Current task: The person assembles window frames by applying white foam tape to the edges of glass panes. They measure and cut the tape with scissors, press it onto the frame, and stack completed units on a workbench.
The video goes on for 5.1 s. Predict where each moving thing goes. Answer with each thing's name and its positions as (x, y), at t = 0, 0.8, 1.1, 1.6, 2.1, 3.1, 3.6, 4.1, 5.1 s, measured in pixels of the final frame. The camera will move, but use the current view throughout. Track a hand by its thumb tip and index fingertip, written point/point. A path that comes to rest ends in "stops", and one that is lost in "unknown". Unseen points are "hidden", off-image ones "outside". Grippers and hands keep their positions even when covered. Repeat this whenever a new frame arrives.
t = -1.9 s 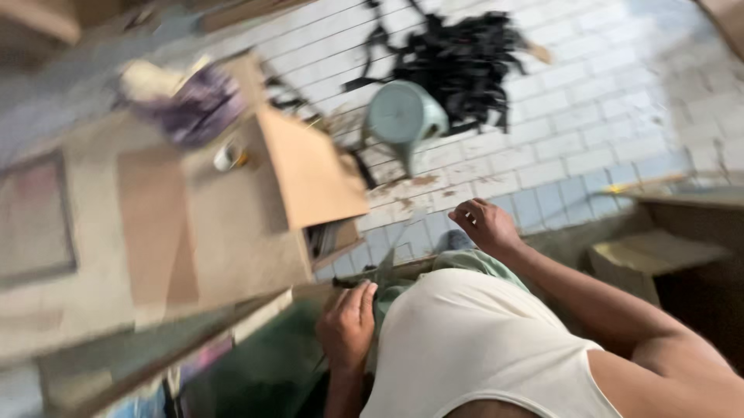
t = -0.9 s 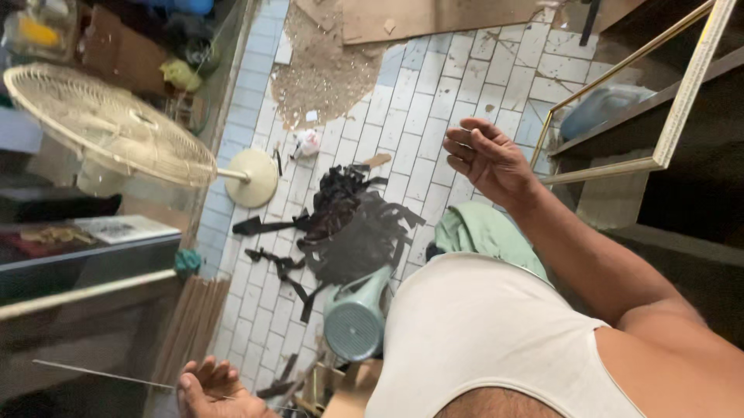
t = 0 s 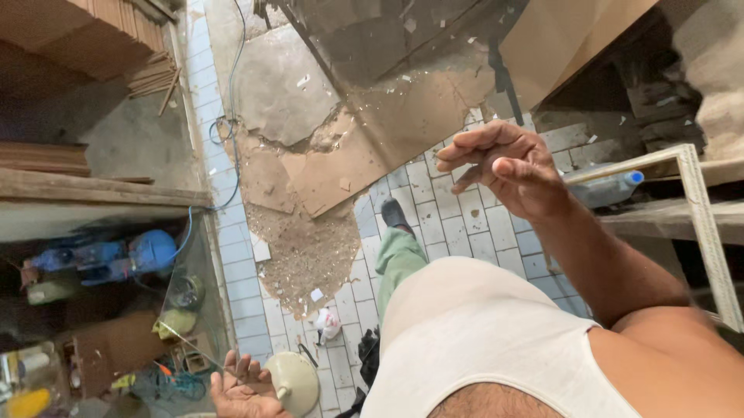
clear glass pane: (349, 203) outside outside outside outside outside outside outside outside
left hand: (210, 375)/(229, 353) (144, 56)/(153, 59) outside outside outside outside outside outside outside
right hand: (499, 163)/(465, 139) outside outside outside outside outside outside outside outside

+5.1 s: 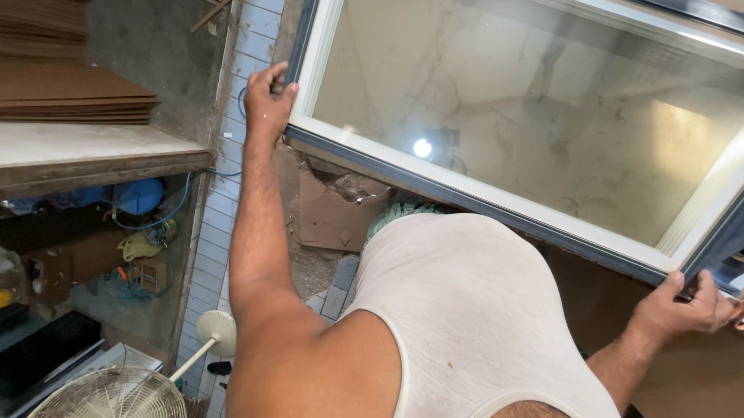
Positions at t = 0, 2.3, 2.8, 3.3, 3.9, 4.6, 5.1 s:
clear glass pane: (523, 107) (527, 101) (524, 101) (526, 103) (493, 84) (503, 65) (503, 65)
left hand: (301, 77)/(288, 49) outside outside outside outside (290, 142)/(289, 114) (300, 142)/(269, 103)
right hand: (678, 272)/(710, 258) (685, 256)/(714, 243) (675, 261)/(700, 247) (665, 261)/(693, 250) (688, 256)/(716, 252) (626, 269)/(692, 259) (638, 268)/(681, 265)

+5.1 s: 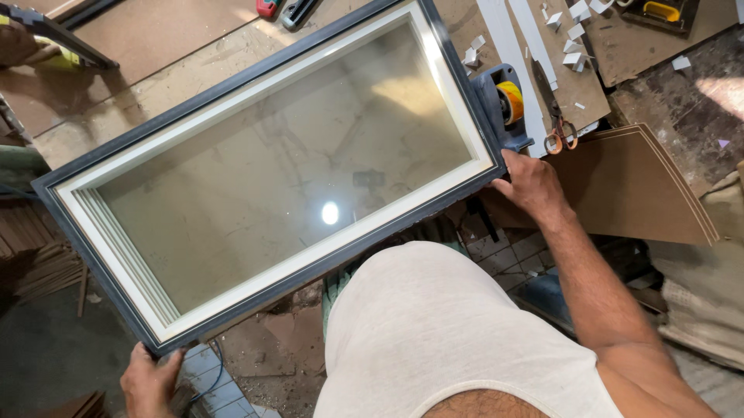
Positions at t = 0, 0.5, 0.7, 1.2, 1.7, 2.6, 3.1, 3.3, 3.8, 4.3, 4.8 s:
white foam tape strip: hidden hidden hidden (569, 16) (569, 16) (546, 35) (533, 29) (486, 41) (288, 202) (315, 237) (336, 225)
left hand: (194, 340)/(145, 337) (452, 101)/(397, 39) (494, 1)/outside outside outside (456, 88)/(433, 44) (453, 139)/(440, 125) (488, 109)/(491, 97) (171, 209)/(183, 203) (197, 271)/(64, 340) (174, 294)/(134, 301)
right hand: (485, 184)/(502, 160) (477, 141)/(504, 150) (481, 132)/(511, 142) (579, 89)/(592, 80) (554, 93)/(571, 77) (532, 116)/(549, 102) (550, 111)/(563, 109) (512, 140)/(519, 124) (496, 128)/(510, 123) (475, 144)/(489, 134) (484, 142)/(495, 135)

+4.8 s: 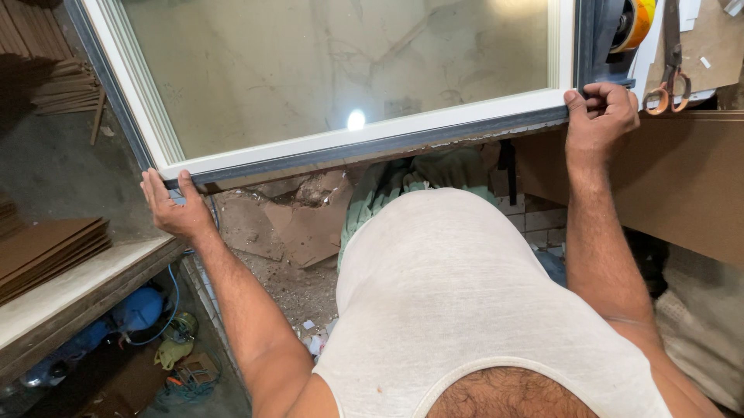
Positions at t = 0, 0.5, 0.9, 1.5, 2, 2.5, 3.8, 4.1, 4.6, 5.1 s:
white foam tape strip: (366, 132) (365, 132) (352, 137) (428, 118) (437, 111) (633, 16) outside outside outside outside
white foam tape strip: hidden hidden (668, 24) outside outside outside outside outside outside outside
left hand: (179, 155)/(136, 148) (179, 159)/(148, 147) (208, 144)/(148, 132) (560, 115)/(564, 73) (559, 95)/(553, 82) (688, 71)/(695, 58) outside outside outside outside
right hand: (567, 87)/(586, 82) (575, 81)/(590, 80) (644, 88)/(657, 90) (658, 65)/(670, 64) outside (721, 129)/outside outside outside outside outside

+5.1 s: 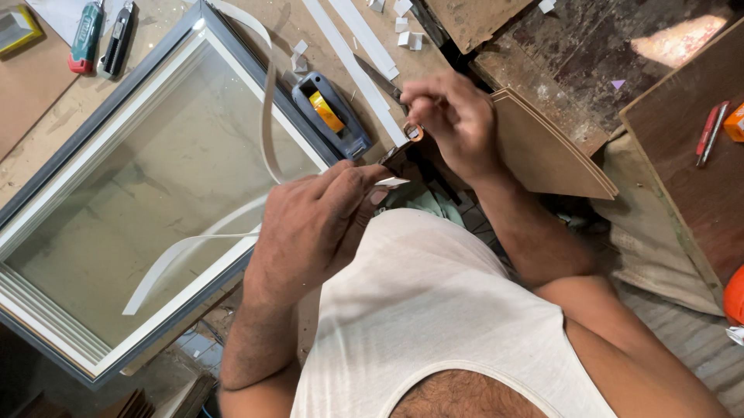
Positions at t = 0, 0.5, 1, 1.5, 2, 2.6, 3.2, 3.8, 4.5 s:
white foam tape strip: (209, 237) (174, 237) (127, 170) (136, 150) (141, 152) (143, 127) (150, 138) (80, 191) (148, 217)
white foam tape strip: (269, 99) (239, 119) (345, 140) (403, 122) (389, 124) (349, 111) (170, 146) (191, 216) (77, 269)
large metal scissors with copper handles: (393, 91) (400, 98) (486, 131) (467, 161) (460, 157) (451, 138) (404, 85) (357, 115) (357, 115)
left hand: (383, 195)/(386, 174) (349, 183)/(344, 161) (359, 148)/(358, 132) (368, 135)/(409, 79) (377, 147)/(408, 78) (356, 130)/(378, 80) (306, 200)/(308, 154) (101, 260)/(70, 241) (80, 272)/(64, 256)
right hand: (412, 104)/(407, 92) (401, 119)/(409, 108) (430, 218)/(444, 202) (415, 250)/(450, 207) (410, 244)/(444, 207) (402, 203)/(444, 194) (396, 104)/(404, 91) (450, 125)/(459, 105) (268, 123)/(269, 108)

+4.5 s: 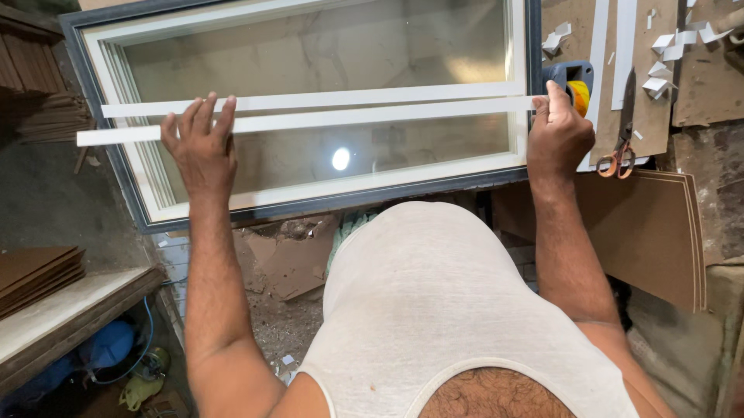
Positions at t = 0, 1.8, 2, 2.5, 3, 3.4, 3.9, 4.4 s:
white foam tape strip: (314, 99) (298, 44) (292, 11) (287, 13) outside stops
white foam tape strip: (314, 118) (352, 184) stops
white foam tape strip: (596, 64) (596, 64) (596, 64) (596, 64) (596, 64) (596, 64) (569, 72) (575, 44)
left hand: (231, 115)/(236, 89) (232, 55)/(166, 15) (231, 18)/outside (236, 28)/outside (286, 60)/(210, 31) (397, 145)/(348, 98) (466, 154)/(444, 110) (466, 161)/(448, 125)

